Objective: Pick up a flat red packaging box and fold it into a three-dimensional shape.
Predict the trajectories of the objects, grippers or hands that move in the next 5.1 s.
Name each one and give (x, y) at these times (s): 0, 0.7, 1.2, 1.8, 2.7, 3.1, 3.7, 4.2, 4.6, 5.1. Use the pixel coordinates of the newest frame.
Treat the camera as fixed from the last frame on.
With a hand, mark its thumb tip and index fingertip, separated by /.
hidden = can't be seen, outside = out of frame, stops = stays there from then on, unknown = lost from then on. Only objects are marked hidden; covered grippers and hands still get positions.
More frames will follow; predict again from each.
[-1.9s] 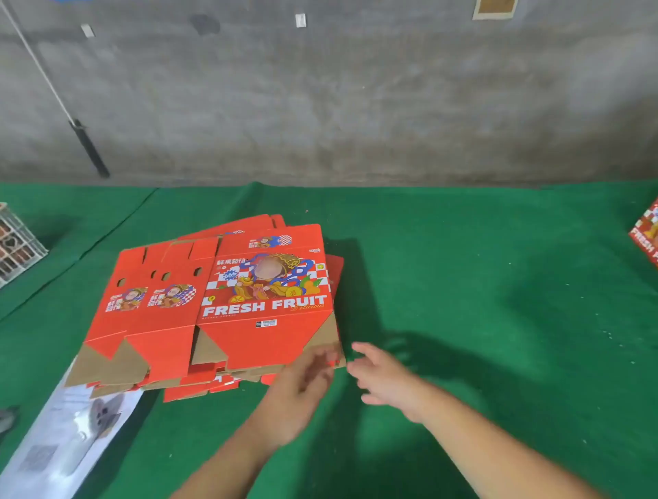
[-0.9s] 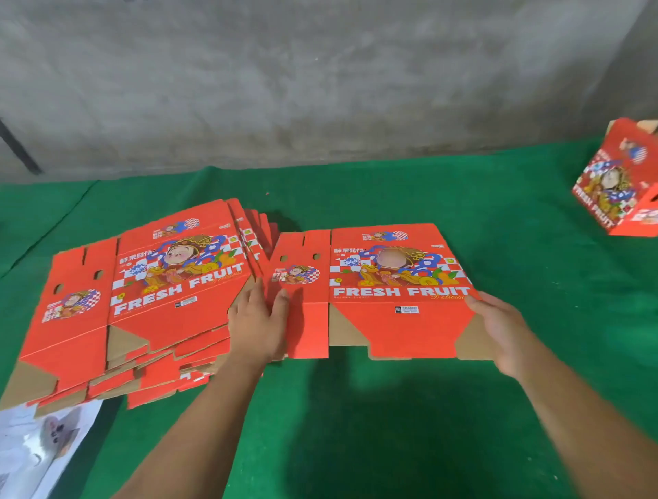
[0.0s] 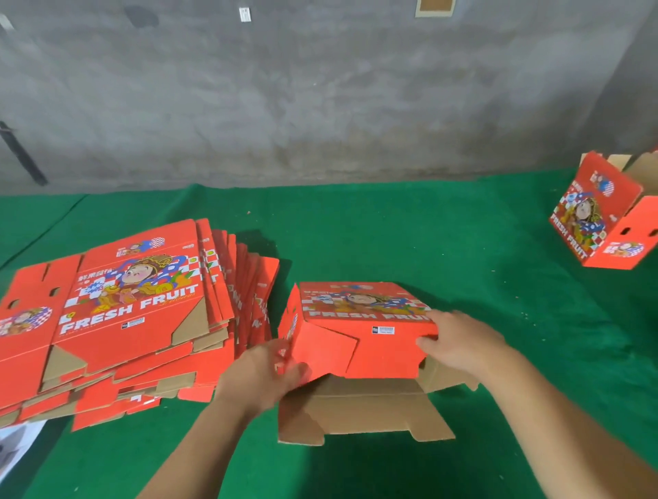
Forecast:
red Fresh Fruit cardboard box: (360, 345) (372, 350) (372, 381) (368, 316) (324, 333) (329, 358) (324, 356) (320, 353) (325, 357) (328, 359)
left hand: (305, 358)/(290, 340) (339, 365)/(310, 304) (325, 420)/(292, 414) (296, 334)/(308, 332) (265, 293)/(271, 296) (236, 295)/(234, 287) (292, 323)/(297, 309) (305, 296)/(290, 255) (317, 316)/(294, 280) (255, 278)/(270, 294)
right hand: (418, 335)/(422, 326) (358, 355)/(355, 310) (366, 411)/(370, 380) (377, 335)/(377, 314) (362, 322)/(370, 319) (349, 322)/(382, 267) (361, 325)/(375, 273) (385, 342)/(381, 331) (362, 332)/(388, 289) (383, 290)/(410, 285)

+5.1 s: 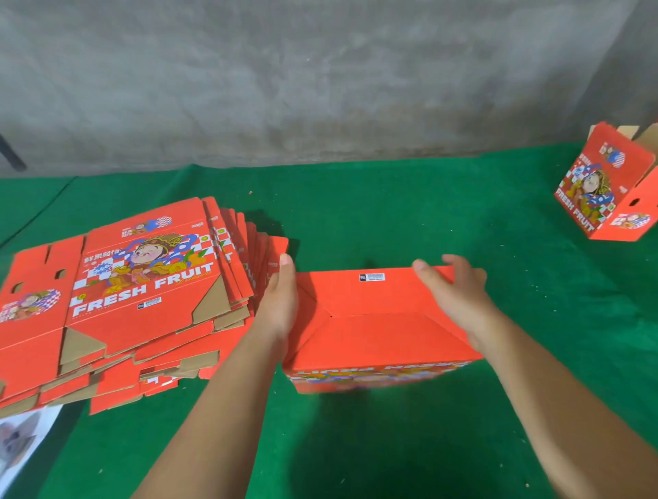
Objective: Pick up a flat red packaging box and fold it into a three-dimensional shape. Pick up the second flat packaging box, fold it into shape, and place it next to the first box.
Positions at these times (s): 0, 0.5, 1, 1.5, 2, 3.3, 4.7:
red Fresh Fruit cardboard box: (375, 329) (370, 273) (386, 281) (397, 266) (390, 202) (389, 196) (389, 196)
red Fresh Fruit cardboard box: (113, 288) (113, 288) (113, 288) (113, 288) (113, 288) (227, 266) (347, 301)
left hand: (284, 253)/(295, 271) (327, 283)/(306, 272) (353, 295)/(330, 262) (369, 286)/(353, 301) (375, 265)/(362, 232) (313, 321)/(310, 304) (341, 354)/(343, 367)
right hand: (416, 261)/(438, 257) (436, 311)/(429, 282) (408, 324)/(432, 262) (355, 329)/(388, 263) (373, 251)/(399, 233) (305, 279)/(298, 273) (434, 278)/(416, 229)

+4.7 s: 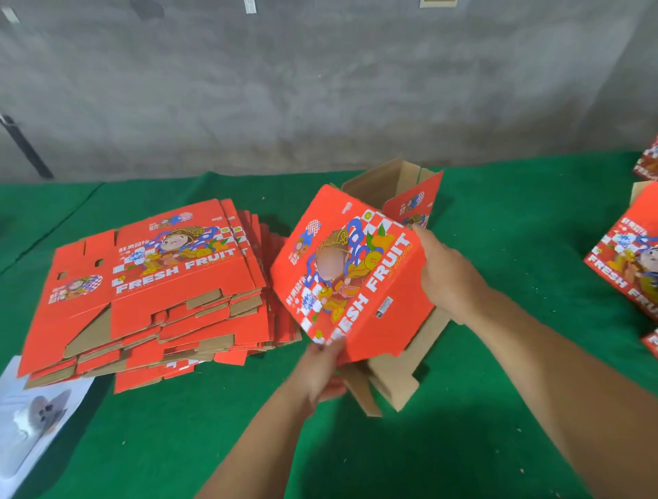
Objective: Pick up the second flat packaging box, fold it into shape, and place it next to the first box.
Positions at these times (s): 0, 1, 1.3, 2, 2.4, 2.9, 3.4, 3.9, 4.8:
red Fresh Fruit cardboard box: (352, 288) (365, 259) (373, 238) (417, 282) (401, 298) (409, 292) (398, 291) (408, 289) (415, 293)
left hand: (345, 333)/(348, 348) (364, 224)/(352, 238) (369, 227)/(371, 233) (355, 239)/(313, 236) (314, 244)/(307, 251) (347, 244)/(341, 250) (329, 279)/(299, 244) (356, 293)/(354, 276) (365, 274)/(351, 250)
right hand: (429, 264)/(413, 221) (386, 227)/(402, 177) (380, 220)/(414, 156) (502, 257)/(499, 245) (490, 249)/(482, 235) (457, 249)/(461, 230) (435, 258)/(427, 245) (410, 289)/(417, 237) (452, 294)/(469, 255)

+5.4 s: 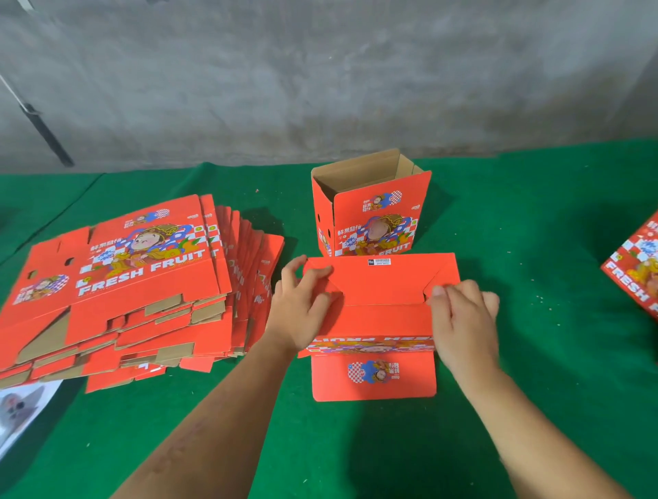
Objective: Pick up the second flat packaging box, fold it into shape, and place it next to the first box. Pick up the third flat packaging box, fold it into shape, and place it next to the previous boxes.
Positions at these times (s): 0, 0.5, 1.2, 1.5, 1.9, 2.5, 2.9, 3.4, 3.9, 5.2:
red Fresh Fruit cardboard box: (375, 319) (376, 325) (379, 271) (382, 273) (378, 234) (388, 227) stops
red Fresh Fruit cardboard box: (113, 274) (113, 274) (113, 274) (113, 274) (113, 274) (113, 274) (113, 274) (109, 283) (117, 287) (243, 258)
left hand: (331, 293)/(331, 274) (341, 306)/(313, 278) (313, 302)/(301, 269) (324, 297)/(306, 280) (339, 283)/(326, 271) (337, 271)/(339, 266) (223, 304)/(219, 286) (155, 327)/(139, 297) (125, 330)/(137, 310) (226, 273)/(234, 264)
right hand: (442, 289)/(432, 309) (394, 311)/(432, 266) (451, 311)/(440, 276) (436, 309)/(453, 279) (411, 274)/(419, 243) (345, 287)/(333, 270) (257, 320)/(252, 300) (187, 301)/(197, 274) (200, 292)/(224, 298) (281, 267)/(340, 207)

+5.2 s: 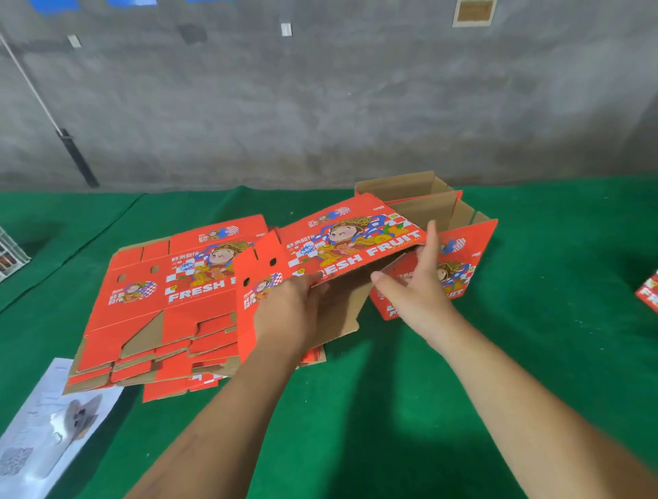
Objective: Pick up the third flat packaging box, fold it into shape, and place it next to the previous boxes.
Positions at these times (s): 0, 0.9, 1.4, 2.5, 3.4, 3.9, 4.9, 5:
red Fresh Fruit cardboard box: (329, 268) (428, 234) (401, 279) (450, 320) (445, 327) (446, 315) (438, 319) (440, 318)
left hand: (322, 280)/(323, 273) (432, 246)/(440, 257) (426, 294)/(398, 276) (310, 281)/(355, 297) (365, 306)/(358, 299) (340, 290)/(337, 282) (367, 321)/(371, 308) (384, 323)/(381, 313)
right hand: (373, 275)/(428, 223) (479, 229)/(472, 201) (453, 286)/(437, 267) (488, 337)/(488, 296) (500, 339)/(501, 334) (514, 322)/(492, 328) (457, 312)/(451, 268) (448, 313)/(442, 280)

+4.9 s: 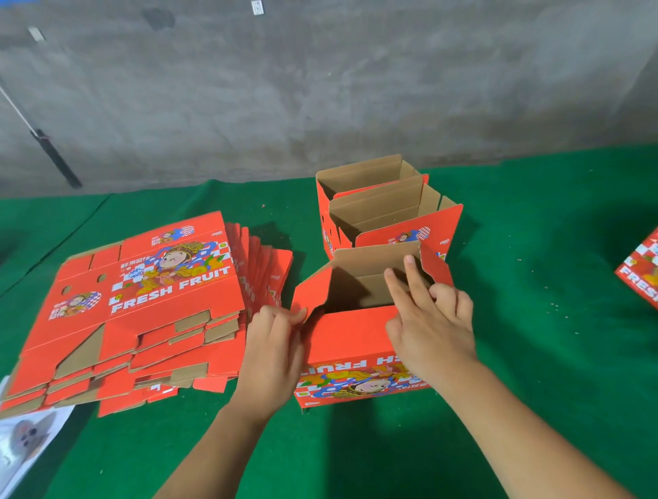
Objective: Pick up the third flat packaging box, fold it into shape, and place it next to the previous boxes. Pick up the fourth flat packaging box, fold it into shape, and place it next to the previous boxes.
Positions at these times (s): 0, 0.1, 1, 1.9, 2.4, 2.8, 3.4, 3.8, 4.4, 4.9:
red Fresh Fruit cardboard box: (365, 329) (368, 328) (382, 343) (385, 315) (389, 296) (392, 255) (382, 220) (369, 226) stops
red Fresh Fruit cardboard box: (142, 290) (142, 290) (142, 290) (142, 290) (142, 290) (142, 290) (142, 290) (142, 290) (170, 296) (255, 285)
left hand: (298, 332)/(304, 317) (314, 334)/(316, 322) (356, 315)/(334, 280) (328, 299)/(310, 297) (338, 334)/(326, 324) (343, 288)/(333, 284) (351, 266)/(356, 268) (271, 283)/(274, 273) (209, 358)/(205, 318) (154, 322)/(163, 332)
right hand: (397, 317)/(393, 268) (388, 318)/(386, 281) (429, 299)/(447, 275) (472, 331)/(464, 304) (439, 329)/(449, 306) (419, 275)/(428, 273) (360, 278)/(381, 253) (282, 293)/(289, 278) (259, 309)/(263, 310) (351, 291)/(353, 277)

